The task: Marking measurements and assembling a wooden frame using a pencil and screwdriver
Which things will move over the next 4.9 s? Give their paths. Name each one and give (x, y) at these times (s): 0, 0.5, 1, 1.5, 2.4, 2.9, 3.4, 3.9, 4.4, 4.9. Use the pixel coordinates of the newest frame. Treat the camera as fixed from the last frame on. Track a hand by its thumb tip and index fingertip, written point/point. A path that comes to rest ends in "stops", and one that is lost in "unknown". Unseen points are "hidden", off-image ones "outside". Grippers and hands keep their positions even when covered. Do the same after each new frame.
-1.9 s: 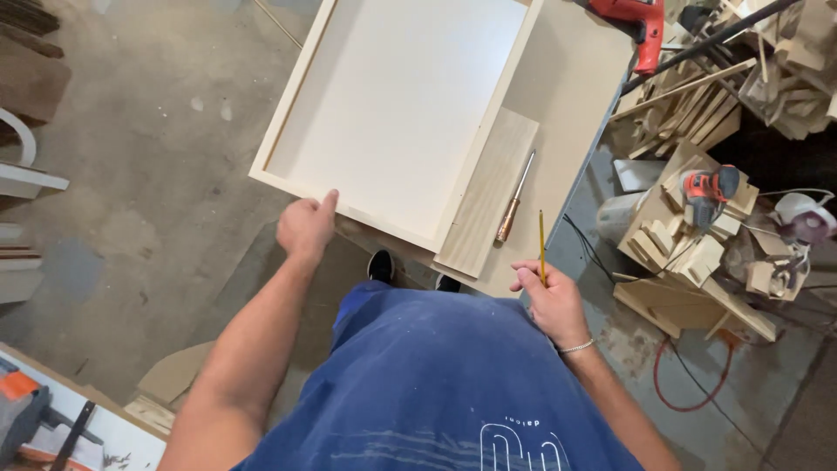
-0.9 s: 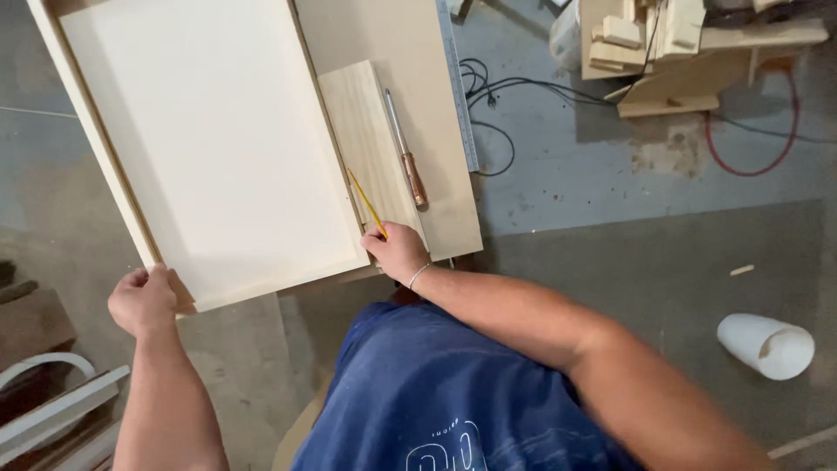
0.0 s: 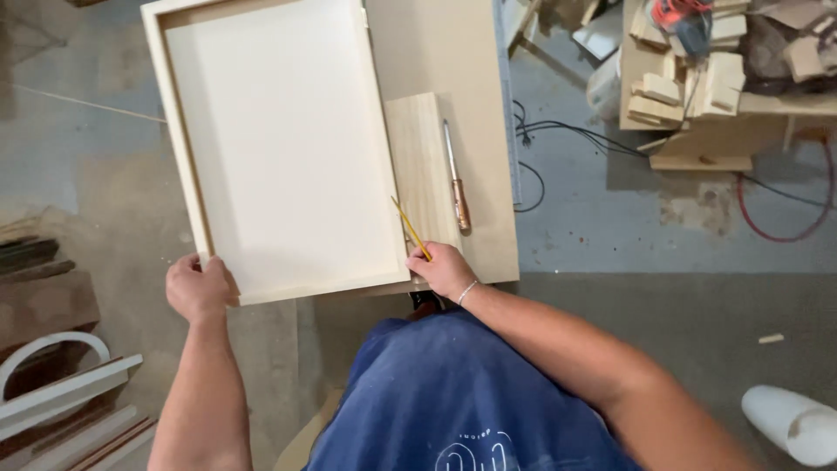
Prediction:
wooden box frame with hinged lid: (281, 141) (286, 150) (296, 158) (289, 164) (290, 159) (282, 162) (291, 146) (289, 138) (308, 137) (318, 131)
yellow screwdriver: (416, 235) (416, 236) (418, 230) (415, 227) (520, 175) (433, 0) outside outside outside outside
left hand: (217, 265)/(205, 262) (220, 280)/(205, 277) (262, 289)/(255, 290) (324, 280)/(292, 292) (421, 234)/(404, 232) (417, 231)/(401, 229) (418, 235)/(402, 235) (403, 240)/(397, 241) (431, 232)/(423, 233) (426, 255)/(428, 262)
right hand: (411, 260)/(412, 262) (413, 263)/(418, 263) (416, 257)/(424, 260) (419, 252)/(428, 251) (529, 196)/(532, 198) (440, 27)/(449, 36) outside outside outside outside

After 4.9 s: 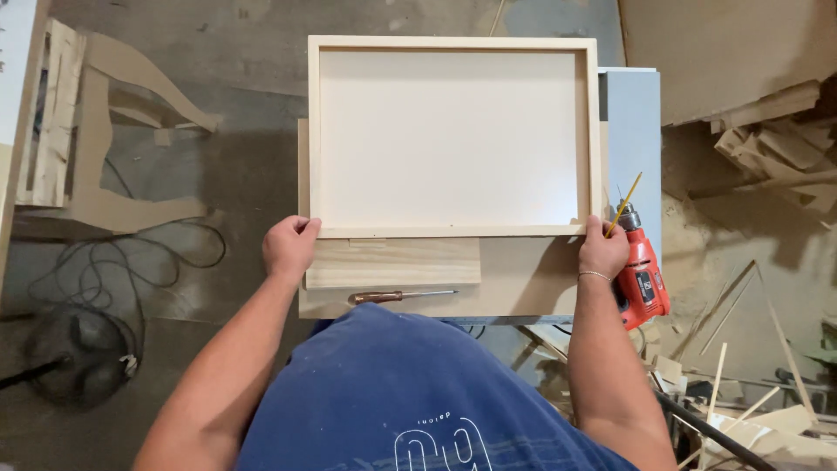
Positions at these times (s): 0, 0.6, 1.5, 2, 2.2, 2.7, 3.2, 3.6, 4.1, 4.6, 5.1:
wooden box frame with hinged lid: (452, 137) (451, 137) (439, 137) (440, 138) (443, 138) (446, 136) (434, 143) (427, 132) (445, 134) (444, 135) (428, 132)
yellow screwdriver: (619, 213) (615, 207) (470, 274) (408, 309) (405, 307) (474, 281) (543, 250) (549, 254) (518, 273) stops
brown-handled screwdriver: (400, 296) (400, 296) (400, 296) (389, 298) (385, 300) (453, 272) (512, 252) (534, 257) stops
left hand: (320, 223)/(313, 225) (322, 227)/(312, 226) (361, 242)/(360, 228) (352, 240)/(349, 227) (346, 231)/(334, 200) (320, 208)/(308, 209) (313, 197)/(288, 196) (309, 142)/(286, 145) (324, 144)/(304, 143) (327, 141)/(303, 138) (308, 137)/(288, 135)
right hand: (589, 216)/(597, 222) (587, 217)/(596, 224) (478, 293)/(478, 291) (433, 311)/(437, 307) (430, 308)/(433, 306) (502, 292)/(506, 295) (556, 266)/(561, 273) (560, 266)/(558, 270) (534, 273)/(539, 280) stops

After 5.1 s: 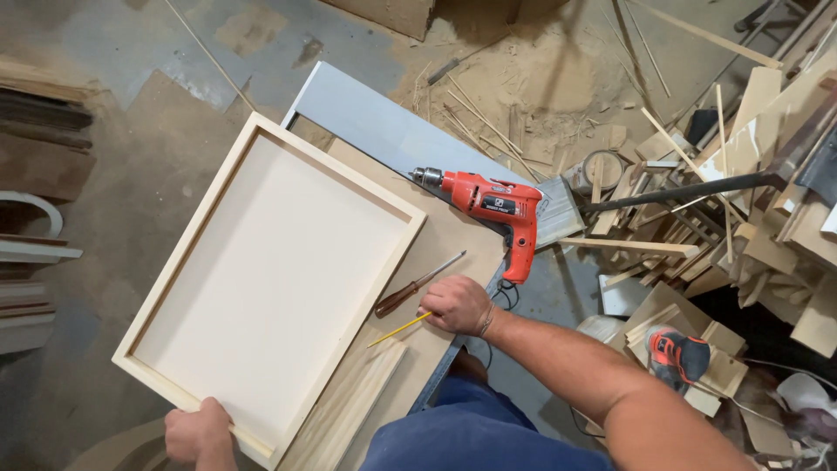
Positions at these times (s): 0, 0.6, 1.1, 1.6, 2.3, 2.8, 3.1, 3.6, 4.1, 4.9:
wooden box frame with hinged lid: (269, 290) (290, 275) (240, 359) (214, 397) (246, 366) (275, 304) (262, 316) (245, 336) (248, 350) (249, 351)
yellow screwdriver: (409, 324) (425, 311) (466, 337) (492, 413) outside outside outside outside outside outside
left hand: (204, 409)/(192, 424) (202, 410)/(194, 415) outside outside outside (285, 468)/(278, 460) (287, 467)/(282, 456) outside outside outside
right hand: (418, 309)/(431, 308) (428, 310)/(436, 306) (460, 356)/(455, 364) outside outside outside outside outside outside outside

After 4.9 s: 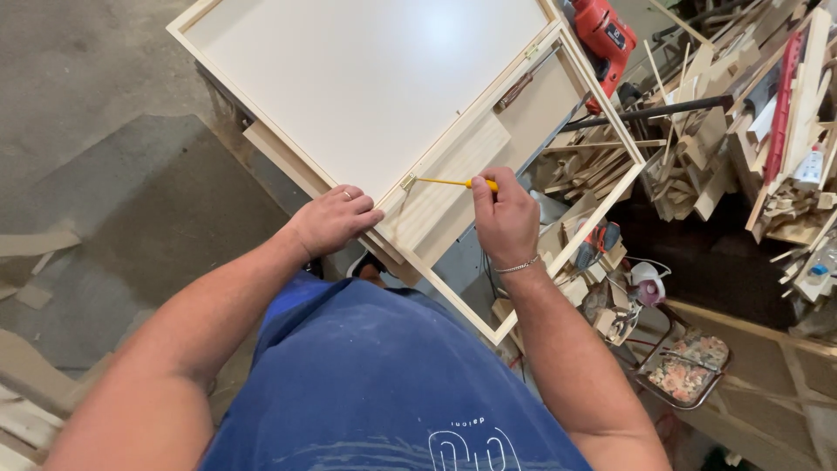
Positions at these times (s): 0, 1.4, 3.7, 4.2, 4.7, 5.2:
wooden box frame with hinged lid: (377, 72) (377, 73) hidden (399, 58) (405, 54) (396, 54)
yellow screwdriver: (460, 183) (443, 174) (705, 204) (747, 145) (751, 135) (743, 140)
right hand: (478, 177)/(479, 180) (458, 169)/(459, 171) (691, 209)/(690, 200) (743, 156)/(748, 146) (741, 146)/(742, 157) (736, 158)/(736, 163)

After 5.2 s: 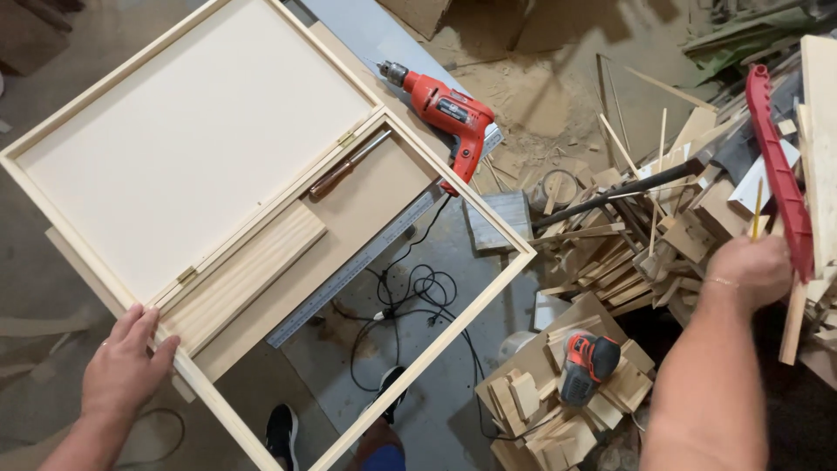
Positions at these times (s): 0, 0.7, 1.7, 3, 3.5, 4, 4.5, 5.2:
wooden box frame with hinged lid: (190, 147) (172, 162) (130, 181) (127, 173) (131, 176) (136, 162) (149, 177) (154, 172)
yellow screwdriver: (756, 216) (340, 266) (220, 267) (166, 253) (182, 230) (299, 295) (218, 271) (270, 306)
small wooden shim: hidden (302, 265) (197, 299) (154, 283) (170, 288) (185, 292) hidden hidden
small wooden shim: hidden hidden hidden hidden hidden (264, 320) (203, 316) (234, 320)
left hand: (174, 339)/(155, 312) (168, 331)/(156, 308) (125, 335)/(137, 321) (119, 321)/(129, 309) (124, 322)/(133, 309) (128, 327)/(136, 314) (141, 356)/(151, 343) (178, 302)/(169, 280)
right hand: (753, 241)/(757, 250) (313, 272)/(323, 270) (211, 292)/(226, 287) (155, 280)/(193, 258) (176, 264)/(199, 255) (273, 314)/(283, 307) (211, 303)/(209, 292) (242, 309)/(276, 296)

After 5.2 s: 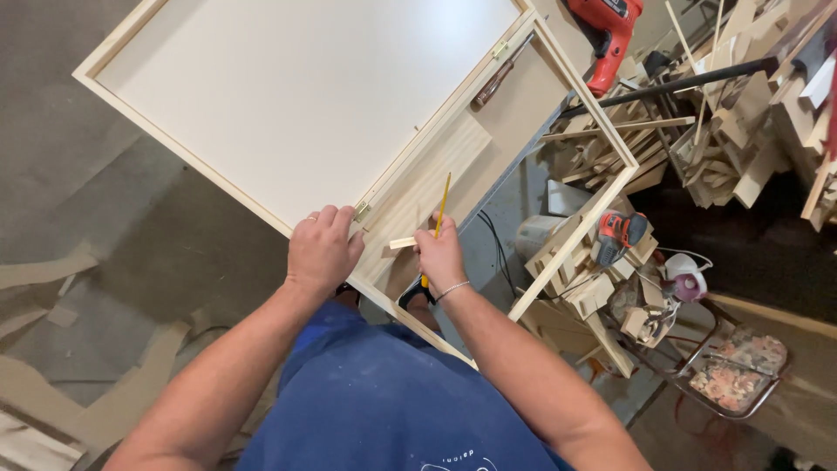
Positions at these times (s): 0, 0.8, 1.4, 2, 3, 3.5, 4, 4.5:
wooden box frame with hinged lid: (307, 92) (299, 58) (282, 83) (280, 84) (278, 85) (279, 86) (278, 87) (291, 92)
yellow screwdriver: (438, 225) (584, 25) outside outside outside (509, 0) (509, 6) (514, 18)
small wooden shim: (404, 242) (539, 48) (517, 44) (514, 44) (498, 52) (488, 63) stops
left hand: (360, 232)/(350, 212) (382, 215)/(381, 187) (379, 216)/(376, 188) stops
right hand: (418, 232)/(433, 215) (554, 56)/(553, 47) (530, 25)/(527, 31) (527, 26)/(525, 31) (513, 47)/(512, 49) (502, 49)/(499, 53) (490, 48)/(496, 51) (504, 53)/(500, 53)

